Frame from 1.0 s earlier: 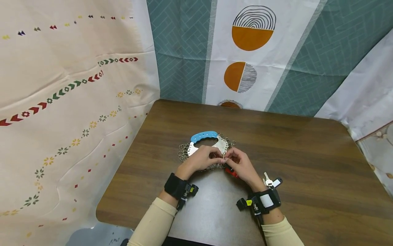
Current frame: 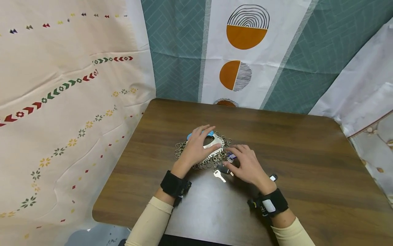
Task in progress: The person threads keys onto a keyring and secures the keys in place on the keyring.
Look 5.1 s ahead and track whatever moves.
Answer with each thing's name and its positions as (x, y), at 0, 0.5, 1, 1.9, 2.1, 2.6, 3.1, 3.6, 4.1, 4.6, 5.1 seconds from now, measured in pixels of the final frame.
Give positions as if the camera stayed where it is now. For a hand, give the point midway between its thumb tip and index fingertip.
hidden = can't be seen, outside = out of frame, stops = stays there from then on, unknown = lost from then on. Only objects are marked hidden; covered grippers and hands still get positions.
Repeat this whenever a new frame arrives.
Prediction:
silver key with black tag: hidden hidden hidden (269, 189) (269, 189) (269, 189) (269, 190) (268, 186) (268, 184) (263, 177) (247, 156)
right hand: (222, 157) (230, 142) (233, 139) (248, 143) (253, 149) (264, 177) (266, 186) (269, 186) (269, 186) (268, 175) (241, 148)

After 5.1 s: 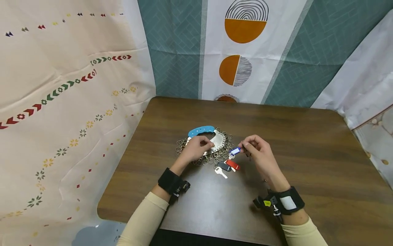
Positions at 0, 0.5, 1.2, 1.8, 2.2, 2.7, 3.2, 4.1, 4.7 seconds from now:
silver key with black tag: (247, 152) (222, 154) (225, 157) stops
left hand: (211, 146) (215, 145) (218, 149) (219, 151) (218, 151) (218, 150) (220, 149) (220, 151) (221, 152)
right hand: (242, 144) (219, 147) (221, 149) stops

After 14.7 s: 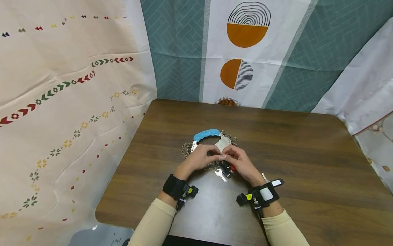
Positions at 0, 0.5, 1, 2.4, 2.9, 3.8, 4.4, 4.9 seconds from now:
silver key with black tag: (225, 164) (227, 164) (228, 161) (234, 167) stops
silver key with black tag: (274, 182) (274, 182) (274, 182) (274, 182) (274, 182) (274, 182) (265, 179) (266, 180)
left hand: (221, 157) (221, 158) (221, 154) (214, 133) (214, 131) (210, 151) (207, 168) (209, 167)
right hand: (221, 156) (222, 155) (224, 155) (234, 142) (237, 137) (253, 144) (262, 180) (267, 183)

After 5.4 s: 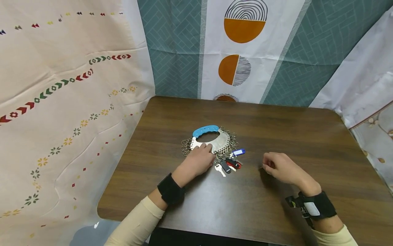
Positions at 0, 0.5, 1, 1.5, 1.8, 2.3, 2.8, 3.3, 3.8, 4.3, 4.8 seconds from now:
silver key with black tag: (266, 167) (262, 161) (252, 154) (230, 155) (221, 156) (225, 153) (224, 152) (223, 152) (225, 152) (225, 153) (228, 154)
left hand: (210, 162) (208, 158) (201, 152) (202, 150) (211, 145) (220, 147) (218, 149) (218, 150) (218, 150) stops
right hand: (263, 167) (262, 155) (251, 147) (225, 148) (218, 148) (223, 147) stops

